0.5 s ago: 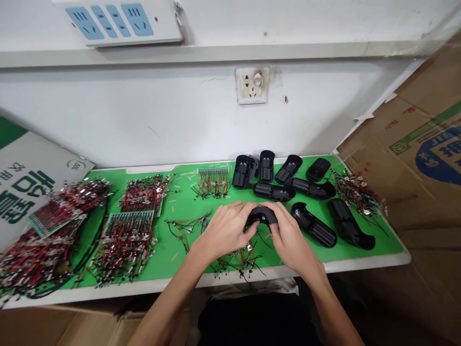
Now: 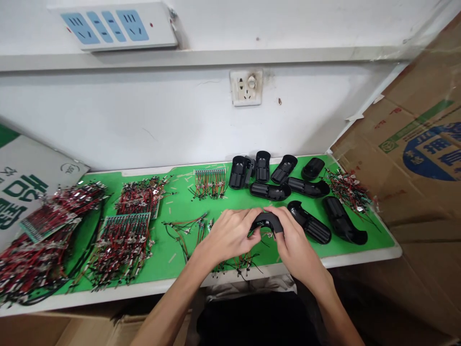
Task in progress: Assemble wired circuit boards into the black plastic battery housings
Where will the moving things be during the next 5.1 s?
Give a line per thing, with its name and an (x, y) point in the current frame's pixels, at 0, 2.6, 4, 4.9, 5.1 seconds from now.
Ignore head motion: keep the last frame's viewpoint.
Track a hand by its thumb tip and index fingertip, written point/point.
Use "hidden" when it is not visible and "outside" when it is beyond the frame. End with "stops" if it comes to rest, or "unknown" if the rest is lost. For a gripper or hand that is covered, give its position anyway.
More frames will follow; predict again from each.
black plastic battery housing: (311, 224) (311, 224) (264, 226) (273, 221) (273, 220)
small circuit board with red and black wires: hidden (277, 223) (258, 235) (275, 231) (275, 231)
left hand: (254, 227)/(262, 215) (277, 225)/(281, 226) (253, 238)/(257, 235) (263, 234)/(270, 231) (264, 233)/(270, 232)
right hand: (281, 232)/(264, 210) (370, 289)/(366, 268) (278, 220)/(278, 220) (281, 227)/(288, 233) (281, 227)/(288, 234)

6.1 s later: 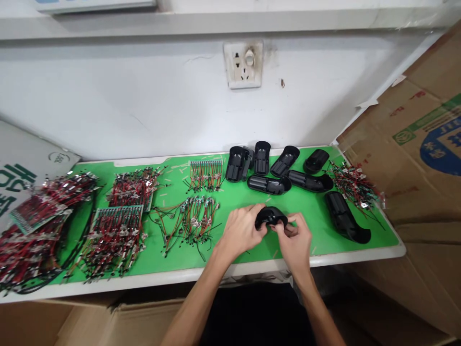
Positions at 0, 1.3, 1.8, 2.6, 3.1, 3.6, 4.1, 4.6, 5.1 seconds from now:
black plastic battery housing: (271, 216) (329, 273) hidden hidden hidden hidden hidden hidden hidden
black plastic battery housing: (269, 185) (269, 185) (269, 185) (269, 185) (255, 205) (254, 213) (254, 214) (255, 213) (262, 215)
small circuit board with red and black wires: (272, 227) (302, 272) hidden hidden hidden hidden hidden hidden hidden
small circuit board with red and black wires: hidden hidden hidden hidden hidden hidden hidden (198, 205) (257, 221)
left hand: (261, 224)/(266, 213) (278, 269)/(281, 250) (175, 230)/(177, 224) (215, 211)/(212, 207) (204, 219)/(195, 217) (206, 211)/(198, 211) (209, 223)/(212, 223) (197, 209)/(201, 209) (252, 223)/(259, 221)
right hand: (278, 222)/(285, 226) (347, 286)/(338, 265) unknown

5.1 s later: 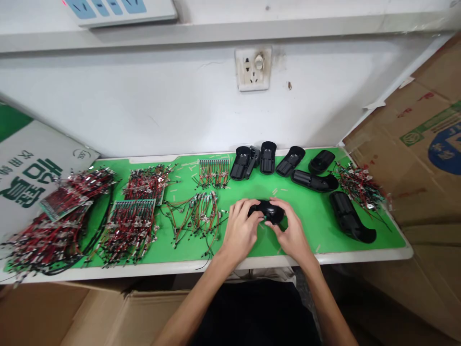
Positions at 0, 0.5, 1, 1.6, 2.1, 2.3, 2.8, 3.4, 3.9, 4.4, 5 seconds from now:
left hand: (257, 218)/(264, 217) (259, 218)/(264, 217) (260, 216)/(264, 216) (263, 215)/(264, 202) (260, 222)/(258, 194) (230, 228)/(237, 208) (237, 220)/(243, 219) (242, 220)/(245, 211) (246, 222)/(243, 215) (246, 221)/(246, 218) (245, 226)/(248, 227)
right hand: (269, 219)/(271, 204) (269, 219)/(270, 204) (270, 219)/(270, 203) (272, 218)/(268, 203) (273, 217)/(270, 200) (275, 215)/(276, 197) (272, 215)/(274, 196) (273, 219)/(281, 194) (278, 212)/(281, 196) (282, 209)/(280, 202) (280, 209)/(279, 201)

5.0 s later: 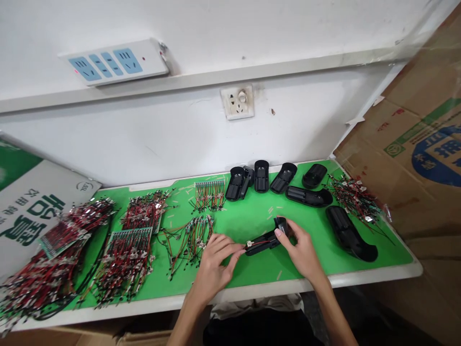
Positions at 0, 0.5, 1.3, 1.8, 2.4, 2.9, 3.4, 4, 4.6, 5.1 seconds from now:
black plastic battery housing: (268, 240) (268, 241) (285, 261) hidden hidden hidden hidden hidden hidden hidden
black plastic battery housing: (350, 235) (350, 235) (350, 235) (350, 235) (350, 235) (295, 242) (260, 236) (258, 236) (263, 235) (265, 234)
small circuit board with red and black wires: (256, 243) (258, 243) (278, 266) hidden hidden hidden hidden hidden hidden hidden
small circuit board with red and black wires: hidden hidden hidden hidden hidden hidden (195, 218) (180, 217) (260, 240) (262, 242)
left hand: (242, 252)/(245, 253) (238, 250)/(250, 248) (253, 269)/(265, 258) (211, 216)/(206, 218) (197, 215)/(194, 214) (208, 230)/(205, 231) (204, 212)/(200, 213) (187, 214)/(188, 214) (255, 240)/(262, 239) (258, 243)/(265, 241)
right hand: (277, 231)/(277, 221) (276, 232)/(276, 220) (302, 262)/(302, 241) unknown

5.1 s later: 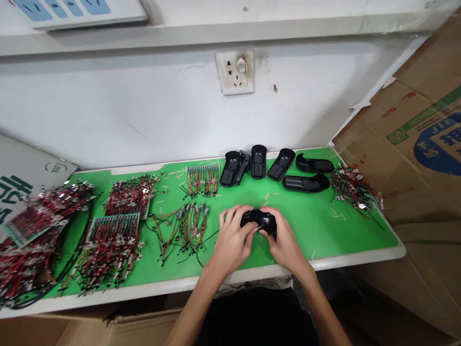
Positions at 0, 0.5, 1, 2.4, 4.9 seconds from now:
left hand: (253, 229)/(260, 228) (254, 229)/(261, 229) (254, 229)/(261, 228) (256, 226)/(259, 209) (175, 223)/(169, 217)

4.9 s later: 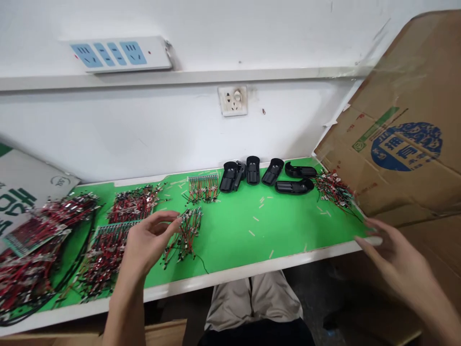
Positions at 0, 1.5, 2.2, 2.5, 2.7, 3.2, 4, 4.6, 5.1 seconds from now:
black plastic battery housing: (295, 186) (265, 209) (260, 214) (255, 214) stops
small circuit board with red and black wires: hidden (205, 219) (222, 213) (224, 218) (225, 220) (226, 224) (244, 238) (235, 238) (239, 237)
left hand: (183, 219)/(176, 217) (192, 210)/(187, 207) (212, 203)/(207, 199) (212, 205)/(207, 202) (212, 207)/(206, 204) (214, 217)/(204, 210) (245, 244)/(246, 243) (231, 240)/(229, 243) (223, 236)/(224, 230)

